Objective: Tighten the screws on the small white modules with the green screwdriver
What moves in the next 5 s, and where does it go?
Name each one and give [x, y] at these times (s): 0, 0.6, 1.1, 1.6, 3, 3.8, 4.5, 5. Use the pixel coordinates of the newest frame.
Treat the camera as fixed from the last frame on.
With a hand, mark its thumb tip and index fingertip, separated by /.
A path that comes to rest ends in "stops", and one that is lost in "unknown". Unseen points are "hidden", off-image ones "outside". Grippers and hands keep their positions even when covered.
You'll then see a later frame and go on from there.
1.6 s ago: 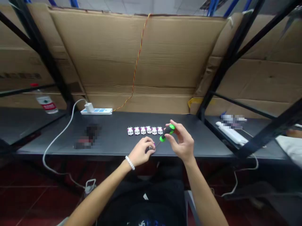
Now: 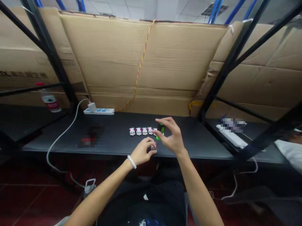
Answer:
left hand: [155, 151]/[156, 151] [155, 151]/[156, 151] [155, 152]/[156, 151] [155, 151]/[156, 151] [156, 152]/[155, 151] [156, 153]/[153, 146] stops
right hand: [155, 130]/[155, 120] [162, 128]/[158, 117] [158, 130]/[160, 122] [161, 129]/[161, 119] [162, 132]/[159, 121] [155, 134]/[154, 126] [166, 132]/[165, 121] [166, 132]/[163, 121]

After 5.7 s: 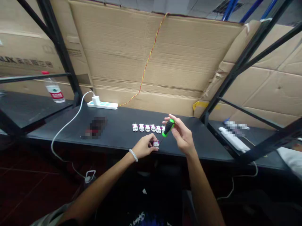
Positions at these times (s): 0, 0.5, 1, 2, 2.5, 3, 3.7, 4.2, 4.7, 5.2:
green and black screwdriver: [167, 131] [163, 128] [167, 132] [169, 132] [169, 133] [188, 135] [195, 133] [202, 133] [187, 131] [175, 132]
small white and pink module: [156, 144] [156, 144] [156, 145] [156, 145] [156, 145] [146, 142] [128, 127] stops
small white and pink module: [163, 129] [163, 129] [163, 129] [163, 129] [163, 129] [163, 129] [163, 129] [164, 131] [154, 143] [156, 146]
left hand: [158, 150]/[156, 143] [158, 150]/[156, 143] [159, 150]/[156, 144] [158, 150]/[156, 144] [158, 150]/[156, 143] [145, 149]/[149, 142] [131, 128]/[133, 121] [163, 134]/[167, 131] [155, 148]/[158, 142] [157, 150]/[158, 143]
right hand: [172, 128]/[169, 116] [165, 125]/[162, 115] [173, 128]/[167, 116] [168, 129]/[170, 120] [166, 128]/[169, 122] [192, 125]/[196, 123] [199, 125]/[203, 121] [212, 125]/[212, 119] [193, 126]/[193, 119] [179, 128]/[180, 121]

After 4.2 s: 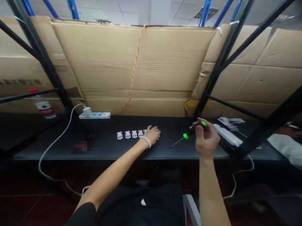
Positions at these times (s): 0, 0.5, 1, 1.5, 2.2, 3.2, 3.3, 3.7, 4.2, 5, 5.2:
green and black screwdriver: [190, 133] [175, 133] [164, 135] [162, 136] [162, 137] [152, 134] [153, 135] [154, 134] [156, 133] [153, 133] [152, 134]
small white and pink module: [158, 134] [147, 149] stops
left hand: [157, 138]/[161, 134] [148, 154]/[151, 147] stops
right hand: [197, 124]/[197, 119] [179, 127]/[179, 120] [167, 131]/[168, 123] [165, 132]/[166, 124] [164, 132]/[166, 124] [158, 132]/[154, 122] [155, 134]/[154, 124] [154, 132]/[153, 124] [158, 129]/[156, 119] [157, 129]/[153, 119] [152, 131]/[153, 121]

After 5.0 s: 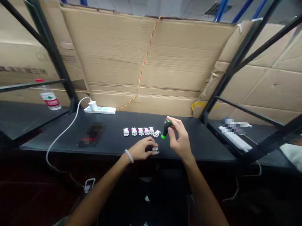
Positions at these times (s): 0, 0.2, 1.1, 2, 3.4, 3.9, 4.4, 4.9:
right hand: [169, 128]/[166, 118] [164, 130]/[165, 120] [165, 130]/[163, 120] [166, 130]/[168, 122] [168, 128]/[166, 119] [164, 129]/[165, 119] [161, 130]/[167, 121] [168, 130]/[167, 119]

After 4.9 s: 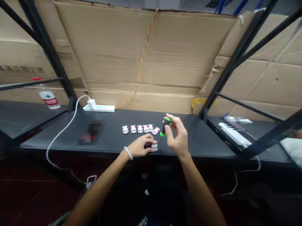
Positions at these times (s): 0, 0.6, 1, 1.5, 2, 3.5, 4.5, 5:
green and black screwdriver: [164, 130] [166, 130] [166, 129] [172, 129] [171, 130] [169, 130] stops
right hand: [166, 126]/[166, 116] [164, 127]/[166, 116] [165, 126]/[168, 115] [173, 125]/[177, 113] [172, 126]/[176, 114] [172, 128]/[173, 114] stops

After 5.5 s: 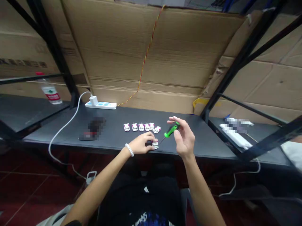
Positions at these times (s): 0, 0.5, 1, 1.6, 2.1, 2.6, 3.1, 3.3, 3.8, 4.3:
green and black screwdriver: [170, 132] [166, 129] [171, 127] [181, 131] [185, 130] [185, 128] [171, 131] [169, 132] [166, 132] [161, 134]
left hand: [156, 149]/[158, 143] [155, 149]/[158, 143] [155, 149]/[158, 144] [157, 145]/[158, 149] [160, 141]/[158, 143] [153, 139]/[156, 137] [153, 147]/[153, 144] stops
right hand: [174, 130]/[173, 118] [163, 127]/[167, 115] [175, 124]/[178, 111] [185, 128]/[190, 114] [190, 127]/[194, 114] [189, 126]/[197, 112] [170, 129]/[178, 119] [168, 130]/[175, 120] [165, 131]/[170, 120] [157, 132]/[161, 123]

